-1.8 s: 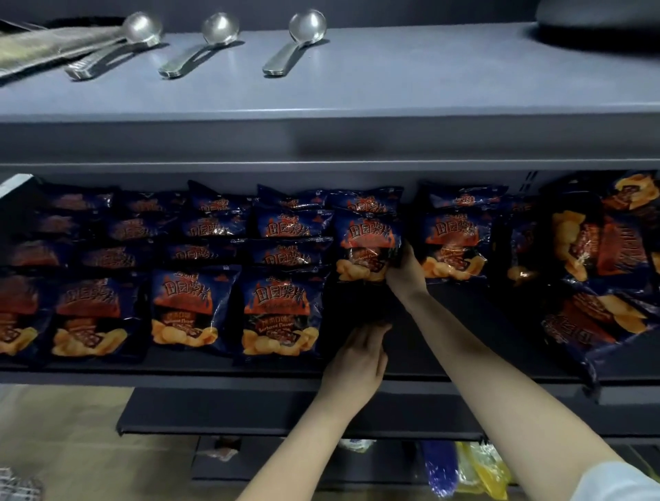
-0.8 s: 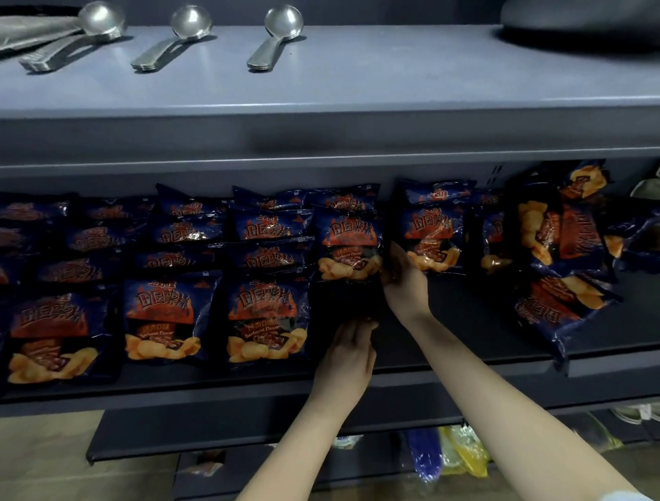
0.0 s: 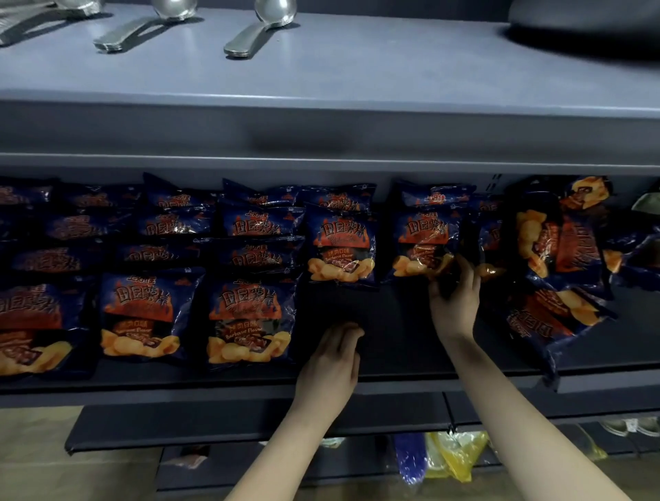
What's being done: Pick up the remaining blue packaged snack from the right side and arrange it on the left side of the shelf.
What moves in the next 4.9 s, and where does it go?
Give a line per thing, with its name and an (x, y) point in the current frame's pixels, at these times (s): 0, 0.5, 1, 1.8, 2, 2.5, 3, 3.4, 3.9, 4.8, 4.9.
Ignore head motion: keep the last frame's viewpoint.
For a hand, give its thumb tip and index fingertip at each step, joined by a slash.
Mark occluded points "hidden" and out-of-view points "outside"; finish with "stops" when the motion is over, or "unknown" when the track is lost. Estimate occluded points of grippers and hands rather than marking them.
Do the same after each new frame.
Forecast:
blue snack bag: (425, 244) (425, 244) (423, 241) (442, 244) (450, 245) (380, 285) (358, 278) (349, 267) stops
left hand: (353, 352)/(361, 336) (344, 357)/(359, 336) (343, 347)/(351, 324) (341, 349)/(350, 327) (345, 346)/(356, 320) (360, 317)/(330, 282) (346, 316)/(312, 275) (339, 328)/(327, 282) (356, 342)/(362, 309) (369, 376)/(371, 352) (371, 372)/(372, 351)
right hand: (429, 280)/(454, 256) (433, 276)/(463, 257) (417, 272)/(462, 254) (451, 279)/(462, 267) (457, 280)/(468, 265) (393, 315)/(397, 289) (374, 294)/(377, 291) (372, 290)/(383, 275) (404, 290)/(399, 280) (404, 287)/(388, 286) (402, 287)/(388, 285)

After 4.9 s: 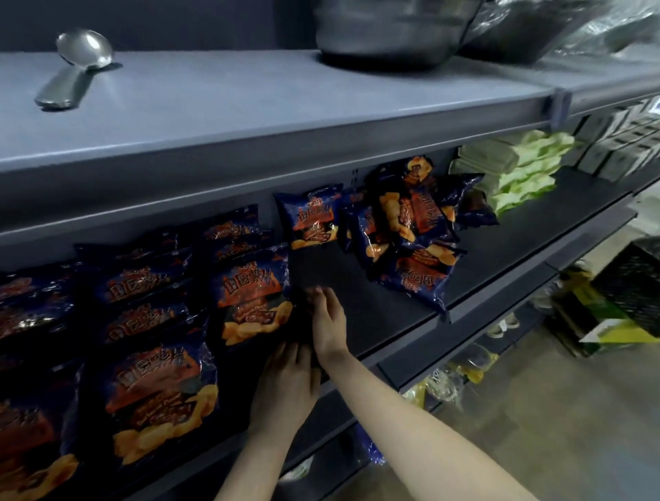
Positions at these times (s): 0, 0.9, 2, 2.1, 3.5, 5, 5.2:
blue snack bag: (411, 216) (412, 214) (293, 280) (279, 299) (277, 323) stops
left hand: (314, 377)/(308, 358) (398, 245)/(384, 235) (327, 304)/(315, 297) (317, 319)/(308, 314) (281, 353)/(250, 327) (223, 433)/(197, 392) (202, 457)/(174, 419)
right hand: (314, 289)/(301, 292) (447, 227)/(446, 211) (332, 268)/(318, 267) (314, 281)/(301, 278) (310, 297)/(298, 293) (327, 290)/(318, 301) (328, 288)/(318, 289)

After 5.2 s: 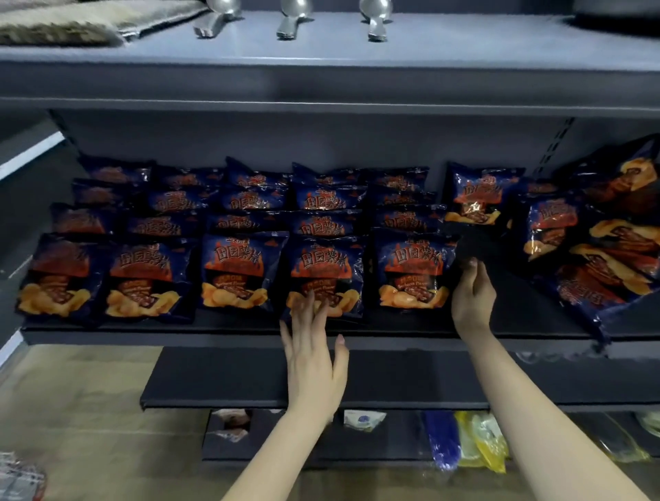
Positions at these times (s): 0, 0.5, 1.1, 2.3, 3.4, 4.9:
blue snack bag: (415, 272) (399, 266) (394, 283) (404, 274) stops
blue snack bag: (237, 272) (237, 272) (237, 270) (221, 266) (205, 262) (203, 239)
left hand: (336, 333)/(326, 299) (266, 321)/(250, 291) (262, 310)/(241, 267) (208, 327)/(195, 269) (222, 334)/(227, 284) (245, 306)/(237, 256)
right hand: (473, 258)/(460, 259) (447, 243)/(446, 236) (417, 251)/(428, 235) (226, 302)/(230, 259) (235, 307)/(238, 259) (239, 287)/(245, 240)

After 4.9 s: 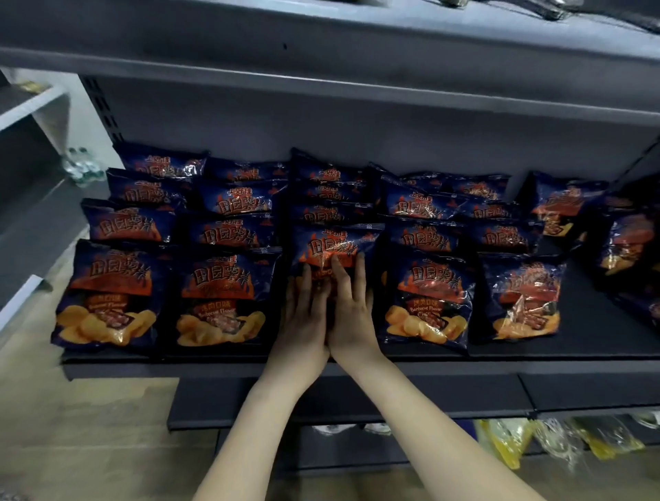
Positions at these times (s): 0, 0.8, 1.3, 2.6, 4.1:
blue snack bag: (428, 300) (424, 292) (420, 298) (330, 293) (337, 294)
left hand: (335, 328)/(327, 271) (406, 344)/(406, 290) (411, 338)/(394, 283) (325, 351)/(307, 294) (295, 330)/(280, 267)
right hand: (324, 304)/(334, 251) (427, 312)/(442, 263) (433, 342)/(448, 301) (351, 346)/(357, 290) (357, 320)/(354, 274)

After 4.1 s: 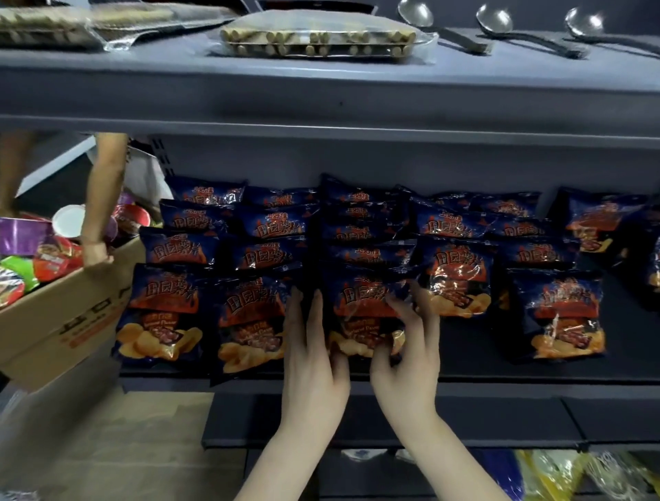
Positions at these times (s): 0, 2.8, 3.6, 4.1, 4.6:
blue snack bag: (368, 313) (383, 296) stops
blue snack bag: (254, 322) hidden (268, 294) stops

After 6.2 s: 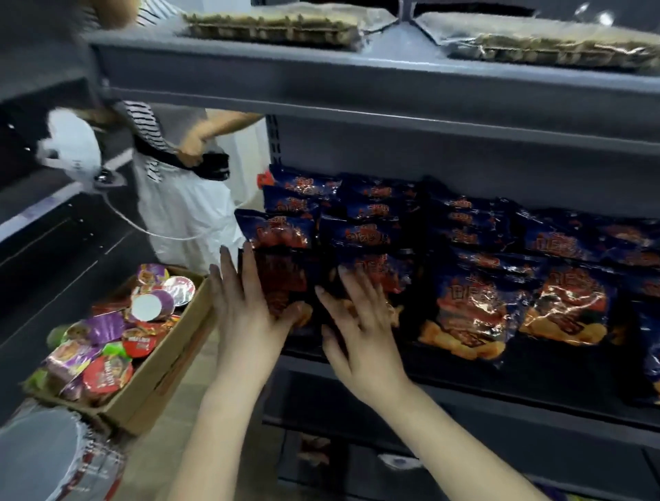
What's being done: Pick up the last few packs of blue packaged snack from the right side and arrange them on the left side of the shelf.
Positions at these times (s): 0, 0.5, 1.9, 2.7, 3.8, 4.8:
blue snack bag: outside outside outside outside (568, 334) outside
blue snack bag: (280, 286) (273, 279) (355, 291) hidden hidden hidden
left hand: (302, 304)/(246, 243) (269, 317)/(232, 266) (519, 341)/(534, 292) outside (543, 386)/(563, 324) outside
right hand: (327, 323)/(321, 284) (285, 352)/(283, 309) (581, 361)/(584, 324) outside (600, 374)/(617, 330) outside

